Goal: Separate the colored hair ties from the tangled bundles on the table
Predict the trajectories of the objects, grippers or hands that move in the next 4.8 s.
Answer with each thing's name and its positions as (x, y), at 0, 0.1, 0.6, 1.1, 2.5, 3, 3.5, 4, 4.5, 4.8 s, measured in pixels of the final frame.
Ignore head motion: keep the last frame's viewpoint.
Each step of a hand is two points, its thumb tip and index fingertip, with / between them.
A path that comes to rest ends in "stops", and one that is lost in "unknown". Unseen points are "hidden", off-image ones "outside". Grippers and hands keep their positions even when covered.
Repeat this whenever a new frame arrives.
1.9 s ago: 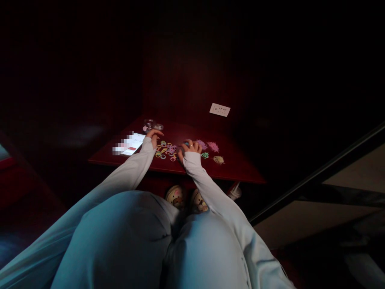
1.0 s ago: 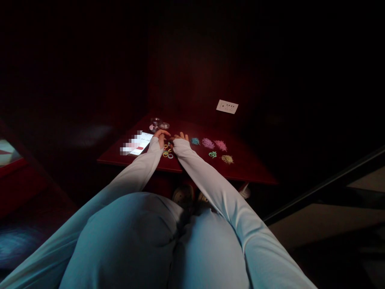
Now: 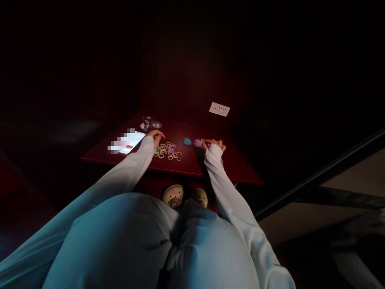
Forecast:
left hand: (160, 136)/(163, 138) (161, 137)/(163, 138) (160, 134)/(162, 136) (157, 135)/(162, 136) (160, 137)/(164, 139) (161, 139)/(165, 141) (157, 137)/(158, 135) (161, 137)/(165, 139) (165, 144)/(165, 148) (161, 141)/(163, 141)
right hand: (202, 142)/(201, 143) (207, 148)/(207, 149) (196, 146)/(195, 145) (157, 150)/(157, 149) (207, 149)/(206, 151) (209, 152)/(207, 153) (184, 152)/(181, 148) (174, 153)/(166, 149) (182, 151)/(177, 148) (181, 152)/(175, 150)

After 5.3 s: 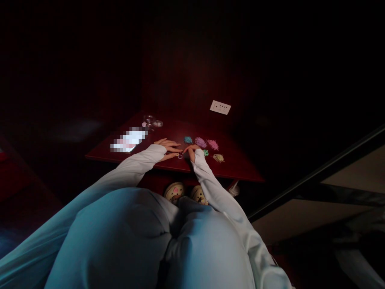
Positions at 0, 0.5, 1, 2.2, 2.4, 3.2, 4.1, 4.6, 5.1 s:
purple hair tie: hidden hidden hidden (169, 143) (169, 142) (182, 144) hidden hidden hidden
left hand: (176, 154)/(180, 152) (172, 151)/(176, 150) (157, 137)/(161, 137) (166, 145)/(165, 145) (167, 142)/(166, 143) (174, 145)/(173, 144) (163, 138)/(164, 136) (166, 145)/(167, 145) (174, 142)/(173, 143)

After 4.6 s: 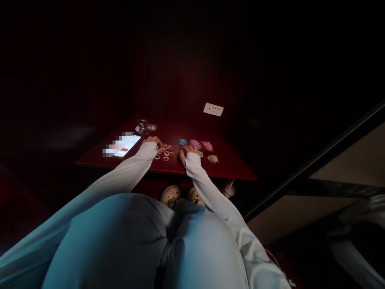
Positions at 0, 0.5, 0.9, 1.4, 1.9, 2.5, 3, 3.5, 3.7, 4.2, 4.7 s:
purple hair tie: (164, 145) (171, 145) (175, 152) (181, 153) hidden hidden hidden hidden hidden hidden hidden
left hand: (161, 148)/(161, 149) (168, 145)/(167, 146) (172, 149)/(171, 149) (146, 130)/(146, 134) (148, 134)/(148, 137) (132, 125)/(141, 135) (138, 126)/(145, 138) (149, 133)/(153, 142) (149, 133)/(152, 142) (149, 135)/(150, 142) (142, 134)/(146, 141)
right hand: (181, 151)/(179, 148) (178, 150)/(176, 142) (176, 151)/(172, 150) (185, 155)/(185, 153) (179, 148)/(177, 145) (174, 146)/(170, 146) (176, 138)/(176, 139) (187, 151)/(187, 151) (180, 150)/(177, 146) (191, 149)/(189, 148) (186, 153)/(185, 158)

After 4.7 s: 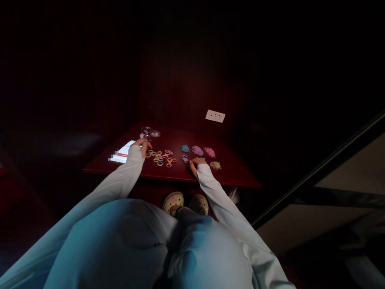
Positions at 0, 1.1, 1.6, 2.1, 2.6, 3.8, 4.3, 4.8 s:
orange hair tie: (174, 161) (174, 161) (172, 163) (172, 163) (178, 167) (228, 167) stops
left hand: (146, 140)/(149, 147) (164, 150)/(166, 149) (166, 160)/(169, 157) (162, 153)/(160, 156) (156, 141)/(159, 152) (155, 140)/(158, 150) (149, 133)/(159, 146) (149, 158)/(150, 156)

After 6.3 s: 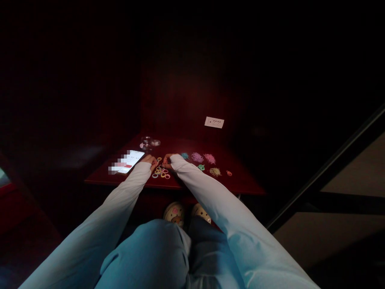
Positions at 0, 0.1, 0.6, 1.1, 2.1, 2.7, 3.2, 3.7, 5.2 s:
orange hair tie: hidden hidden (164, 156) (162, 158) (162, 159) (187, 153) hidden hidden (220, 168)
left hand: (157, 162)/(154, 165) (158, 161)/(155, 164) (161, 153)/(155, 155) (162, 156)/(157, 156) (163, 157)/(159, 157) (165, 157)/(159, 155) (164, 159)/(159, 156) (167, 158)/(160, 156) (159, 149)/(158, 155)
right hand: (164, 167)/(165, 165) (163, 166)/(164, 165) (160, 151)/(164, 151) (154, 157)/(161, 155) (156, 159)/(161, 161) (186, 154)/(189, 155) unknown

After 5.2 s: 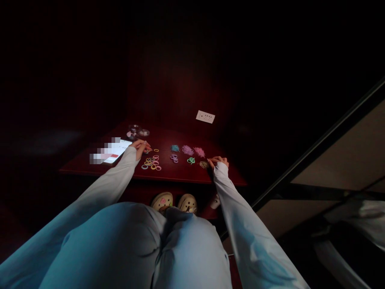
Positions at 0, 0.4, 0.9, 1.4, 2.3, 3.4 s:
orange hair tie: (209, 161) (213, 163) (218, 166) stops
pink hair tie: (158, 168) (158, 168) (158, 168) (164, 156) (161, 153) (203, 145)
right hand: (208, 158)/(207, 161) (206, 153)/(204, 155) (157, 169)/(156, 163) (165, 158)/(165, 159) (162, 156)/(160, 156) (204, 147)/(203, 147)

